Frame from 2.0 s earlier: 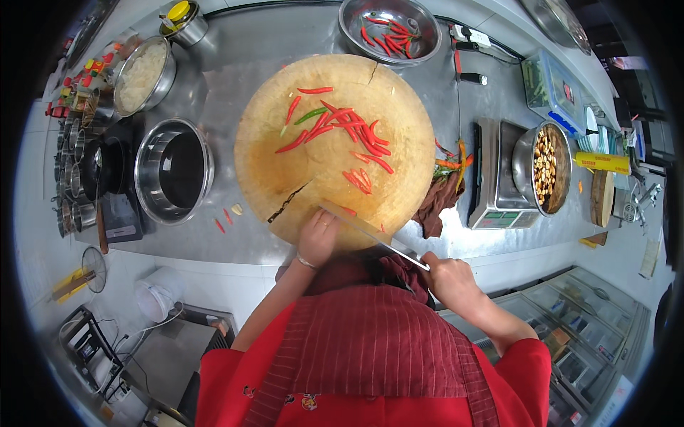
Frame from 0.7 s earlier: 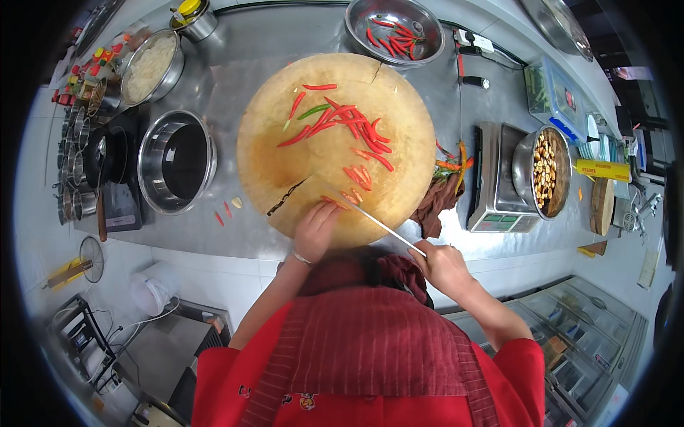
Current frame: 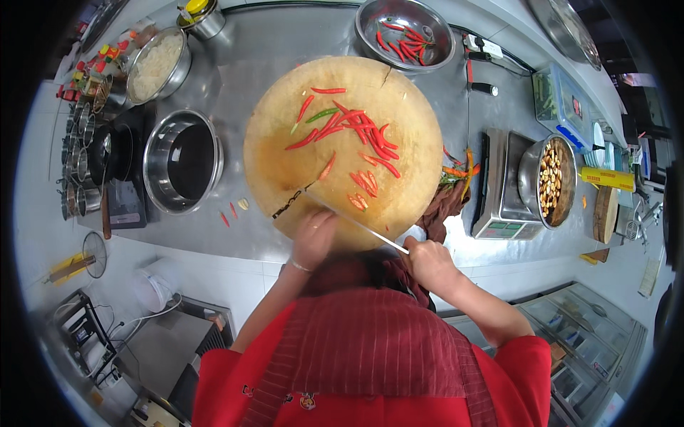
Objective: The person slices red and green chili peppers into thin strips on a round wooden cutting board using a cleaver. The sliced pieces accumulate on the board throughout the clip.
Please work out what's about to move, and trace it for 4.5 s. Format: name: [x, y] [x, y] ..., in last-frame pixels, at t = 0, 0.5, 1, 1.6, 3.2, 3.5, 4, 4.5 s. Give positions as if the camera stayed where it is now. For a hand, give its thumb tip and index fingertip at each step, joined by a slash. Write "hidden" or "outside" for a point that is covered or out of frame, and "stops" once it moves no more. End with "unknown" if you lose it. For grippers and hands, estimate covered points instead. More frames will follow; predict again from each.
steel cleaver: [348, 219] [377, 220] [377, 218] [374, 236] [376, 221] [373, 235] [370, 235] [375, 234]
red chili pepper: [326, 168] [329, 169] [351, 211] [346, 207] hidden hidden hidden hidden
red chili pepper: [302, 141] [302, 141] [302, 141] [302, 141] [349, 215] stops
left hand: [329, 224]/[333, 216] [327, 176]/[325, 166] [339, 220]/[345, 208] [340, 225]/[345, 214] stops
right hand: [405, 254]/[411, 249] [421, 264]/[430, 265] [425, 267]/[433, 270] [421, 282]/[430, 279] [417, 264]/[423, 257] [421, 278]/[427, 268] [414, 273]/[422, 267] [420, 273]/[430, 271]

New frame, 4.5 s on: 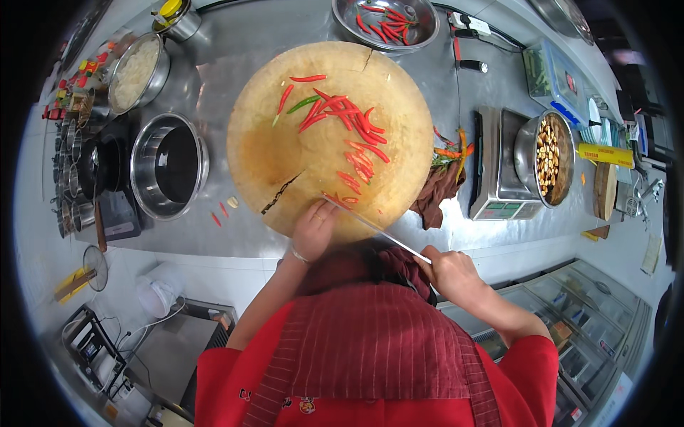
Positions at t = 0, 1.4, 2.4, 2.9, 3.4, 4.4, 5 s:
steel cleaver: [368, 223] [363, 217] [373, 200] [367, 224] [357, 217] [357, 204] [364, 214]
red chili pepper: [312, 121] [312, 121] [335, 199] stops
left hand: [332, 217]/[335, 208] [333, 221]/[339, 208] [330, 204]/[334, 193] [328, 215]/[332, 202] stops
right hand: [417, 261]/[428, 258] [408, 255]/[423, 255] [419, 244]/[426, 244] [418, 262]/[430, 260] [406, 255]/[418, 253] [404, 244]/[416, 245] [415, 251]/[431, 251]

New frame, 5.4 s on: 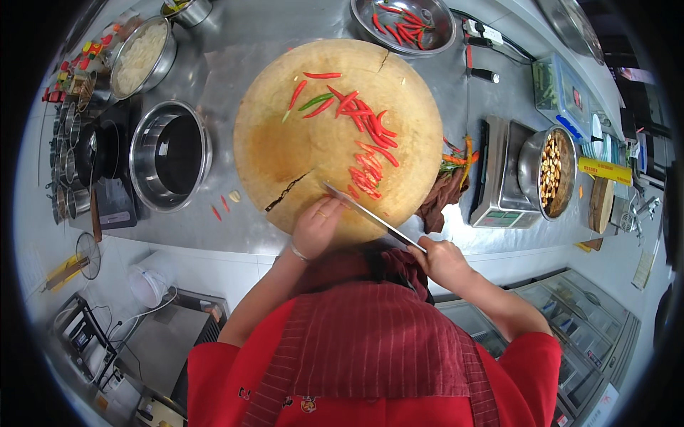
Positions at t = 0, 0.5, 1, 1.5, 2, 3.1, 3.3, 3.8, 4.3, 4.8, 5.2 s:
steel cleaver: [368, 215] [371, 248] [383, 235] [370, 205] [367, 222] [359, 215] [362, 201] [366, 215] [366, 195] [376, 195] [371, 203]
red chili pepper: [387, 155] [387, 155] [346, 125] [339, 197] [341, 197] [341, 197] [338, 197] [339, 197] [343, 194] hidden hidden
red chili pepper: [320, 109] [320, 109] [320, 109] [320, 109] [320, 109] [320, 109] [320, 109] [320, 109] [320, 109] [318, 123] [338, 199]
left hand: [335, 215]/[341, 204] [338, 155]/[341, 150] [340, 137]/[344, 129] [337, 207]/[342, 197] [334, 210]/[338, 201] [334, 214]/[340, 202] [332, 213]/[339, 200] [332, 213]/[338, 200] [331, 208]/[339, 196] [314, 130]/[313, 123] [332, 211]/[339, 195]
right hand: [410, 251]/[423, 253] [409, 271]/[418, 266] [410, 257]/[420, 257] [414, 249]/[425, 250] [417, 272]/[428, 269] [402, 253]/[413, 251] [401, 248]/[413, 249] [410, 255]/[425, 255] [401, 247]/[411, 251] [420, 243]/[428, 246] [415, 244]/[428, 247]

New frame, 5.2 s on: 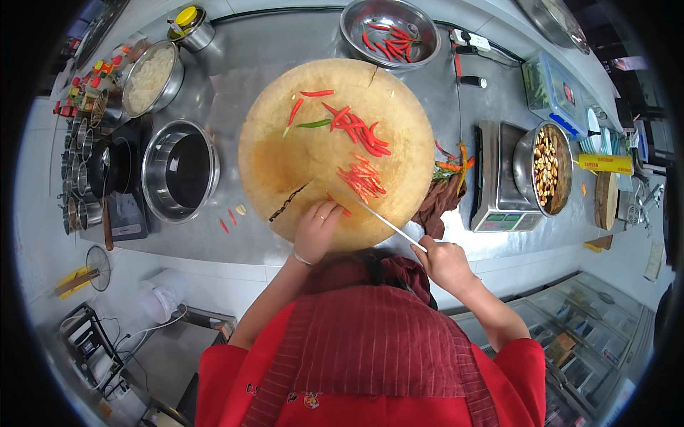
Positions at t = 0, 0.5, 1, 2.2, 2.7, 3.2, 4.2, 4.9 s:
steel cleaver: [370, 211] [364, 229] [359, 207] [364, 225] [381, 213] [366, 230] [362, 223] [364, 230]
red chili pepper: [295, 111] [295, 111] [295, 111] [291, 106] [340, 211] [340, 210] [336, 208] hidden
left hand: [333, 220]/[339, 205] [331, 221]/[334, 211] [332, 219]/[336, 208] [292, 109]/[288, 103] [337, 219]/[342, 210] [333, 225]/[335, 214] [334, 225]/[340, 214] [313, 132]/[313, 124]
right hand: [414, 249]/[427, 251] [416, 267]/[428, 265] [404, 254]/[416, 254] [409, 260]/[420, 261] [416, 251]/[427, 254] [417, 268]/[430, 266] [408, 258]/[422, 257] [409, 262]/[421, 263]

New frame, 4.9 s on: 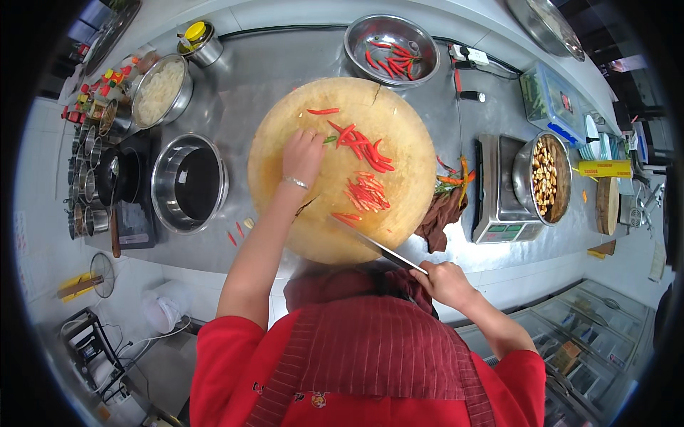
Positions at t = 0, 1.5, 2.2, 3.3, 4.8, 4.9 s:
steel cleaver: [370, 243] [365, 235] [360, 234] [373, 255] [370, 224] [370, 224]
green chili pepper: [324, 140] [345, 216] [345, 212] [352, 195] stops
red chili pepper: hidden hidden hidden [347, 134] [339, 221] [339, 220]
left hand: [322, 148]/[322, 141] [340, 233]/[342, 223] [340, 233]/[343, 224] [346, 154]/[349, 150] [337, 237]/[341, 227] [337, 237]/[341, 226]

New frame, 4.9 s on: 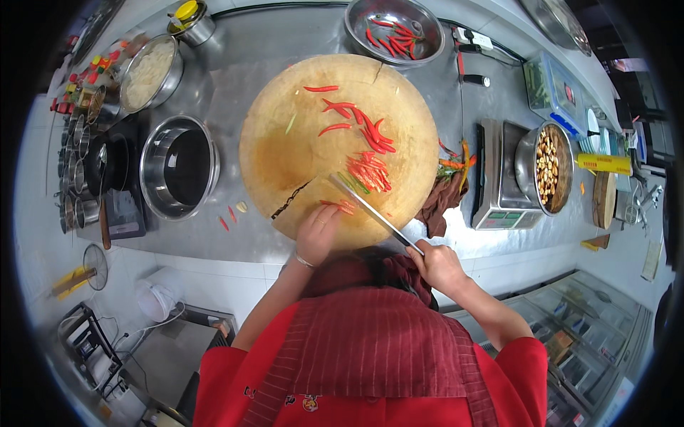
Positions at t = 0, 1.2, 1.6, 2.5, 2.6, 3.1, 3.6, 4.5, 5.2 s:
steel cleaver: [368, 208] [362, 226] [372, 217] [369, 210] [374, 225] [354, 219] [367, 226] [368, 238] [376, 200]
red chili pepper: [333, 127] [333, 127] [333, 127] [337, 205] [336, 205] [340, 207] [340, 204] [342, 203] hidden
left hand: [333, 222]/[338, 211] [334, 224]/[339, 214] [323, 197]/[323, 186] [332, 218]/[335, 204] [331, 216]/[333, 205] [332, 217]/[334, 209] [331, 217]/[335, 206] [309, 133]/[314, 119] [334, 220]/[339, 202]

